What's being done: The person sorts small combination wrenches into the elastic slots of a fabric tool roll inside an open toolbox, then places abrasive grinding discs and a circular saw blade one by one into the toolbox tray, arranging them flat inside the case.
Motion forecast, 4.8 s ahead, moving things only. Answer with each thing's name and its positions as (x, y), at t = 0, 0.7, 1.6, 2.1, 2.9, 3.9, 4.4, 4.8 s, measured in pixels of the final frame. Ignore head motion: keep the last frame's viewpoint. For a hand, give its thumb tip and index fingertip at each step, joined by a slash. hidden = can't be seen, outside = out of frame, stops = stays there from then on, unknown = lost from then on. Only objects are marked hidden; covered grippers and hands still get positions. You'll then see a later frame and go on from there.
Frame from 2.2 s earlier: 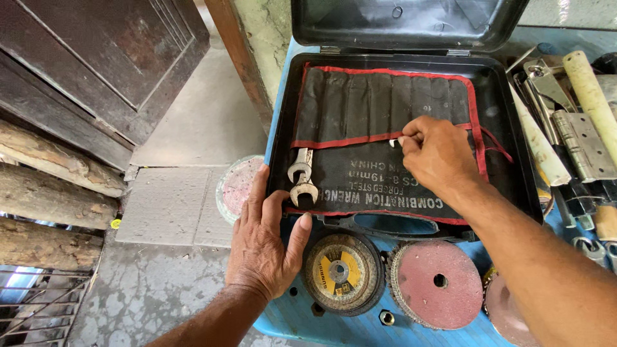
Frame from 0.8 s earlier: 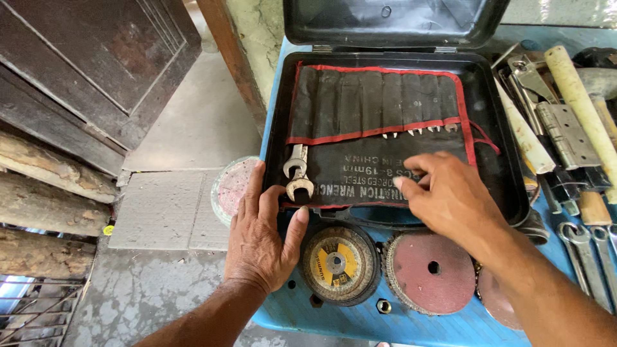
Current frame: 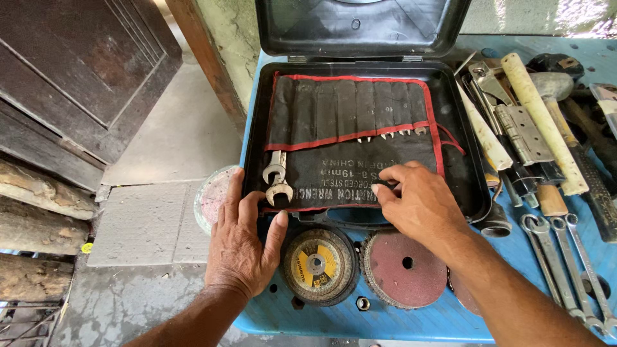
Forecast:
short open-end wrench: (542, 260) (542, 260) (542, 260) (542, 260) (542, 260) (542, 260) (542, 260) (560, 260)
medium combination wrench: (576, 273) (576, 273) (576, 273) (568, 258) (571, 262) (530, 279) stops
right hand: (377, 190)/(384, 177) (380, 185)/(385, 174) (576, 279)/(588, 287) (567, 273)/(577, 281) (570, 279)/(582, 280) (523, 297)/(536, 295) (551, 279)/(574, 283) (550, 282)/(567, 290)

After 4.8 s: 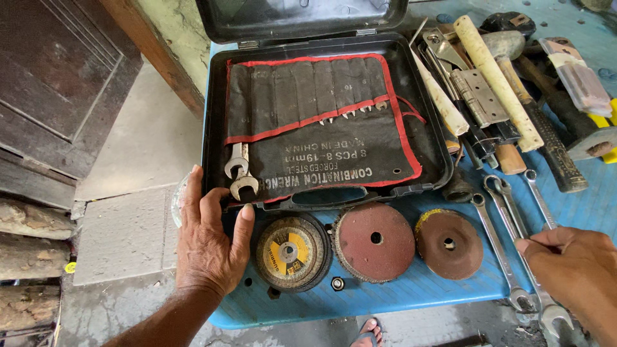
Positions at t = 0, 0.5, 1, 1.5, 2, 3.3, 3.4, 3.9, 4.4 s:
short open-end wrench: (519, 222) (517, 224) (517, 231) (513, 196) (341, 151) (279, 158) (279, 155) hidden hidden
right hand: (521, 244)/(537, 250) (519, 246)/(534, 254) (523, 249)/(538, 257) (527, 218)/(536, 225) (374, 160)/(372, 162) (297, 195)/(309, 157) (295, 186)/(309, 157) (297, 135)/(319, 134) (293, 150)/(294, 139)

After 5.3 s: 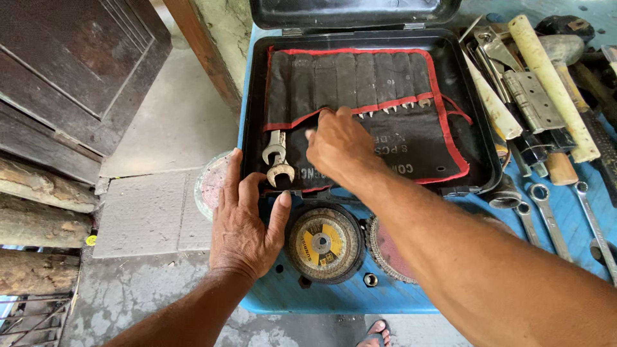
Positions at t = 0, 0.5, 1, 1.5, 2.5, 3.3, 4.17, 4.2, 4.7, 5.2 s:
large combination wrench: (555, 234) (555, 234) (555, 234) (555, 234) (555, 234) (560, 258) (557, 240) (538, 232) (286, 172) (281, 164)
right hand: (308, 135)/(328, 129) (312, 138)/(328, 121) (323, 123)/(327, 129) (321, 118)/(324, 117) (538, 223)/(554, 225) (558, 274)/(579, 280) (552, 253)/(559, 259) (531, 241)/(539, 244) (302, 162)/(297, 165) (299, 168)/(300, 174)

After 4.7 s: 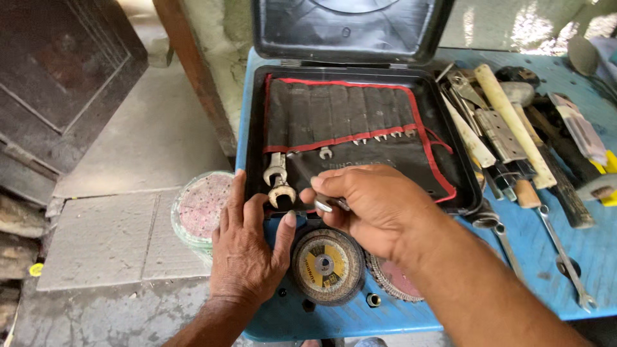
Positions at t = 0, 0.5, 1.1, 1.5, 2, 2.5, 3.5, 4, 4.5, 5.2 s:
large combination wrench: (313, 188) (308, 180) (303, 166) (302, 164) (304, 165) (299, 162) stops
slim shiny combination wrench: (564, 256) (564, 256) (564, 256) (564, 256) (564, 256) (564, 256) (554, 251) (550, 249) (545, 251) (538, 238)
left hand: (289, 219)/(264, 197) (289, 217)/(264, 196) (288, 216)/(266, 198) (288, 217)/(264, 196) (288, 215)/(266, 198) (289, 215)/(265, 194) (286, 216)/(263, 193) (287, 216)/(258, 190) (285, 215)/(233, 174) (287, 212)/(231, 174)
right hand: (317, 181)/(311, 184) (313, 187)/(314, 192) (304, 177)/(309, 170) (300, 176)/(305, 168) (316, 199)/(302, 174) (304, 172)/(306, 160) (475, 194)/(484, 188) (555, 272)/(570, 278) (549, 276)/(564, 281) (537, 264)/(543, 264)

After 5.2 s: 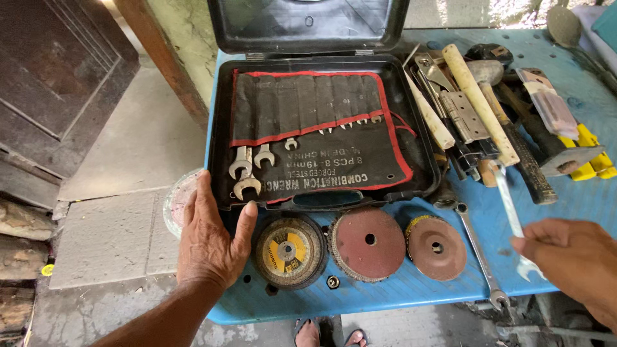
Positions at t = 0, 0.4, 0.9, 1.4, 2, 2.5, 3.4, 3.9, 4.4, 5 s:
slim shiny combination wrench: (512, 216) (394, 151) (374, 140) (335, 153) (310, 159) (316, 152) (311, 150) (312, 142) stops
right hand: (516, 242)/(524, 242) (399, 177)/(396, 189) (383, 169)/(381, 168) (349, 159)/(348, 165) (317, 166)/(313, 173) (319, 168)/(321, 154) (320, 156)/(322, 147) (314, 145)/(326, 145) (458, 212)/(474, 214) (495, 299)/(505, 288)

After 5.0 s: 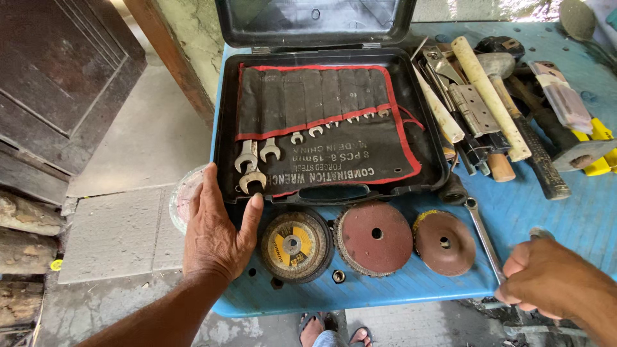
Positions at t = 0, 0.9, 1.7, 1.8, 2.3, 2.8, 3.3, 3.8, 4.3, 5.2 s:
medium combination wrench: (488, 248) (506, 217) (488, 163) (489, 165) (464, 145) (350, 134) (292, 162) (275, 157) (274, 165) (290, 154)
right hand: (503, 295)/(514, 284) (513, 260)/(501, 256) (475, 206)/(460, 206) (475, 202)/(459, 201) (466, 190)/(438, 174) (361, 166)/(348, 172) (303, 174)/(302, 181) (276, 161)/(282, 163) (276, 164)/(283, 162) (299, 168)/(300, 171)

